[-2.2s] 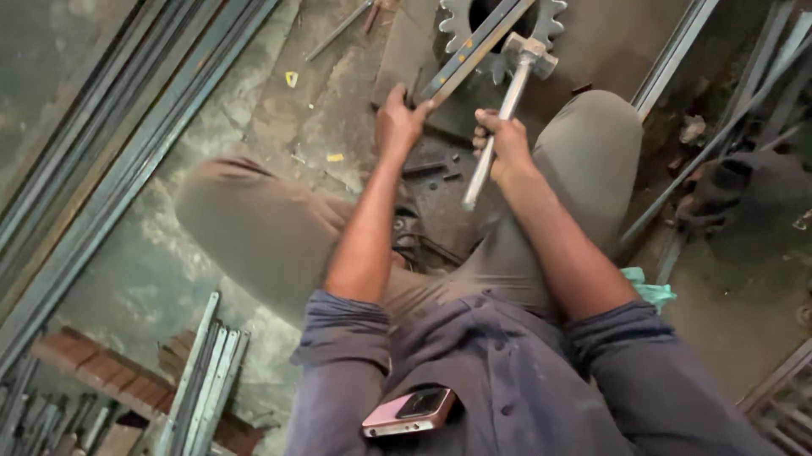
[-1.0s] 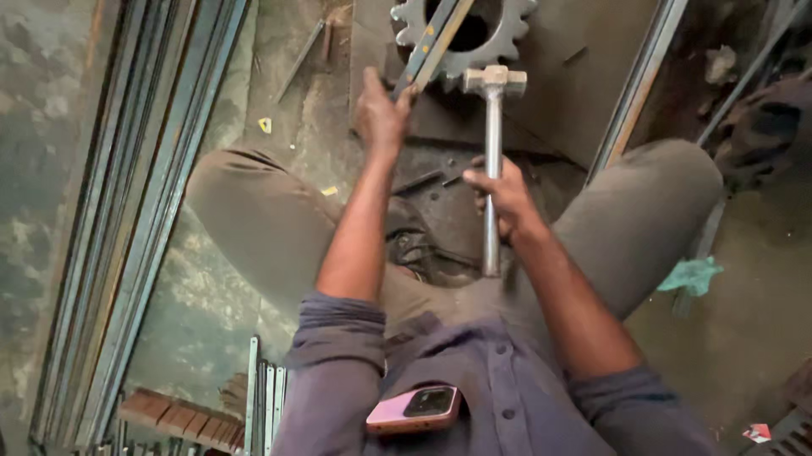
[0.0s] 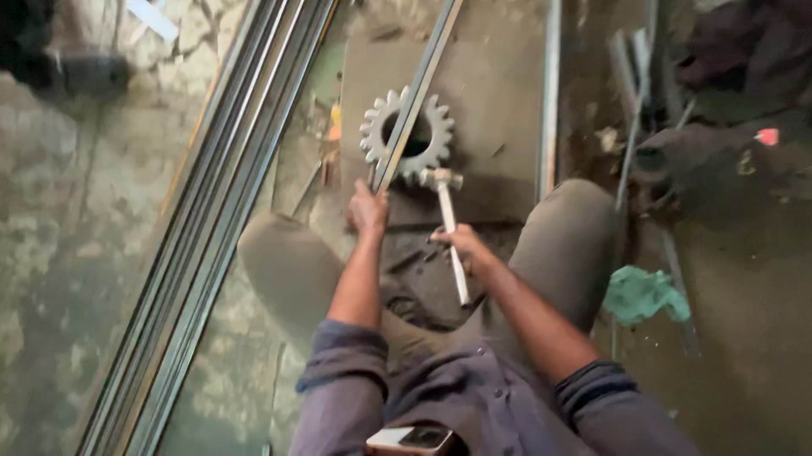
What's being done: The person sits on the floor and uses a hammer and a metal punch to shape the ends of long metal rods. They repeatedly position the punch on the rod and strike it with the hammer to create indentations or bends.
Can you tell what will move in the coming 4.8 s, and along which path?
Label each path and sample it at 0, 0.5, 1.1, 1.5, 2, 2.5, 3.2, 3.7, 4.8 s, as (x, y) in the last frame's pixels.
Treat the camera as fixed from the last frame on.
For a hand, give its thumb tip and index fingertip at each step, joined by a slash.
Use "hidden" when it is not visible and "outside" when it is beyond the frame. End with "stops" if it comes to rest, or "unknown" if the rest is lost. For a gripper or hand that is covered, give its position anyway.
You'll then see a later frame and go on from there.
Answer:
steel hammer with pipe handle: (449, 225) (448, 227) (447, 248) (447, 249) (438, 250) (422, 238) (413, 260) (417, 281) (415, 291)
tapered metal punch: hidden hidden (363, 179) (382, 203) (361, 201) (362, 183) (359, 166) (353, 169) (364, 178)
long rusty metal channel rod: (417, 91) (443, 18) (448, 11) (444, 14) (442, 42) (442, 34) (432, 63) (420, 138) (415, 165)
left hand: (385, 190)/(365, 188) (357, 165)/(365, 171) (374, 174)/(379, 178) (361, 181)/(373, 178) (372, 195)/(377, 201) (372, 188)/(377, 192) (353, 154)/(359, 159) (357, 163)/(350, 166) (374, 173)/(363, 173)
right hand: (434, 236)/(435, 235) (424, 226)/(430, 232) (424, 241)/(430, 245) (430, 230)/(428, 232) (425, 228)/(425, 216) (415, 217)/(408, 205) (395, 266)/(417, 230) (408, 273)/(442, 255) (406, 277)/(442, 262)

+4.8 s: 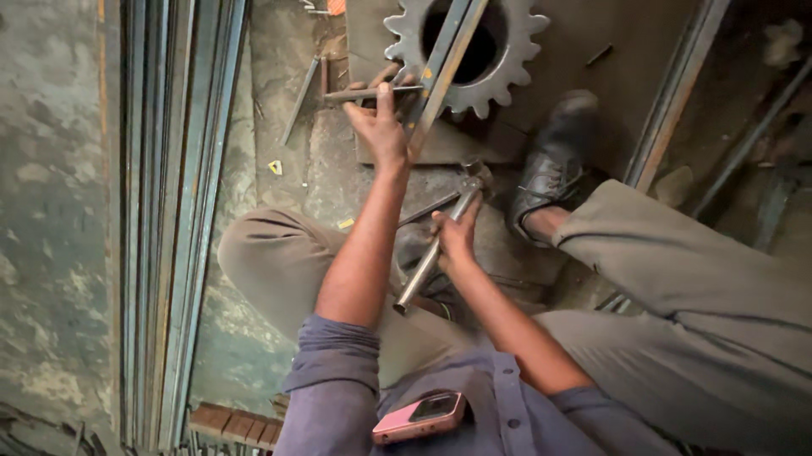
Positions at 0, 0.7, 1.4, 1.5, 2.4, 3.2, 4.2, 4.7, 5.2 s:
steel hammer with pipe handle: (444, 234) (435, 230) (450, 238) (450, 238) (450, 238) (455, 241) (453, 243) (449, 242) (516, 185)
tapered metal punch: (370, 94) (380, 84) (377, 86) (384, 79) (370, 73) (387, 90) (397, 101) (403, 95) (396, 71)
long rusty metal channel rod: (447, 66) (458, 2) outside outside outside (460, 99) (456, 102) (455, 91) (448, 39)
left hand: (383, 86)/(367, 82) (398, 81)/(395, 73) (396, 77)/(390, 67) (399, 84)/(395, 73) (392, 71)/(387, 68) (397, 84)/(383, 81) (411, 96)/(392, 89) (424, 94)/(416, 89) (408, 79)/(408, 66)
right hand: (433, 217)/(477, 190) (434, 196)/(467, 180) (501, 249)/(511, 206) (490, 255)/(498, 219) (516, 122)/(507, 146) (484, 192)/(471, 200) (480, 196)/(468, 205) (473, 196)/(460, 206) (518, 171)/(512, 161)

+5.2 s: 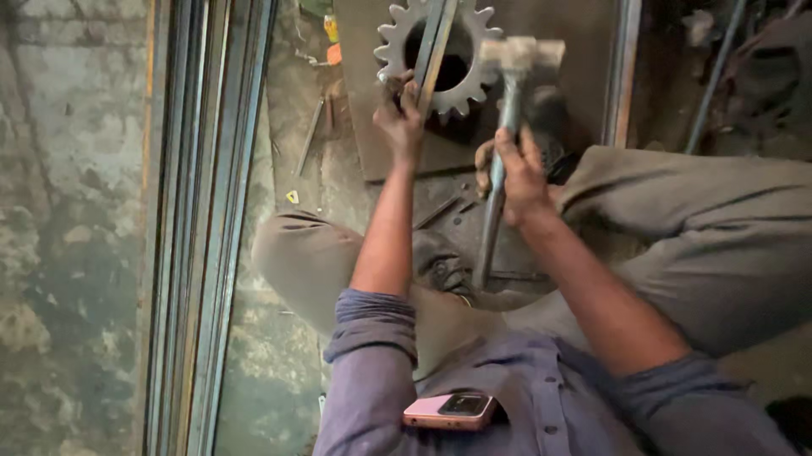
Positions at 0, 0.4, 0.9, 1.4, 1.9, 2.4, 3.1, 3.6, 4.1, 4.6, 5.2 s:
steel hammer with pipe handle: (504, 139) (617, 98) (467, 115) (472, 154) (485, 149) (489, 145) (479, 138) (725, 117) (489, 161) (468, 192) (470, 189)
tapered metal punch: (393, 81) (403, 86) (385, 92) (367, 110) (394, 113) (399, 108) (412, 96) (424, 93) (363, 93) (400, 105) (398, 106)
long rusty metal channel rod: (434, 51) (442, 4) (441, 26) (439, 75) (447, 67) (447, 70) (434, 51) (441, 24) (431, 51) (440, 58) (445, 12)
left hand: (404, 87)/(403, 77) (414, 92)/(408, 88) (397, 86)/(386, 83) (376, 96)/(370, 103) (408, 102)/(404, 104) (411, 98)/(404, 101) (422, 89)/(419, 89) (431, 91)/(427, 85) (384, 84)/(376, 79) (425, 127)/(397, 125) (413, 123)/(409, 126)
right hand: (505, 138)/(499, 133) (578, 135)/(563, 99) (474, 136)/(471, 134) (471, 158)/(468, 170) (498, 151)/(479, 178) (502, 146)/(483, 173) (485, 132)/(471, 157) (734, 152)/(669, 95) (465, 168)/(479, 179) (449, 202)/(458, 205) (453, 189)/(461, 187)

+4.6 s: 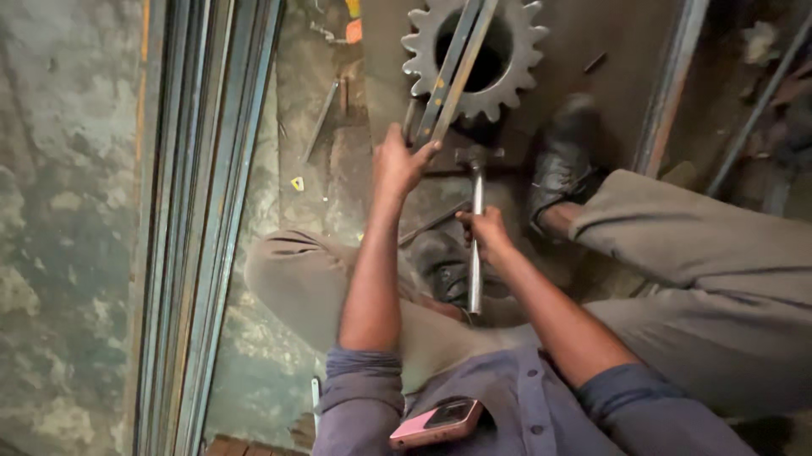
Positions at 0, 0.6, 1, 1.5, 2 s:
steel hammer with pipe handle: (478, 218) (480, 215) (521, 315) stops
tapered metal punch: (409, 120) (407, 118) (441, 136) (391, 174) (338, 149)
long rusty metal channel rod: (457, 70) (466, 15) outside hidden outside
left hand: (436, 147)/(404, 142) (422, 138)/(418, 140) (466, 146)/(460, 144) (393, 178)/(423, 169) (336, 153)/(358, 153)
right hand: (457, 219)/(467, 222) (463, 202)/(471, 200) (504, 121)/(480, 123) outside (736, 144)/(715, 125)

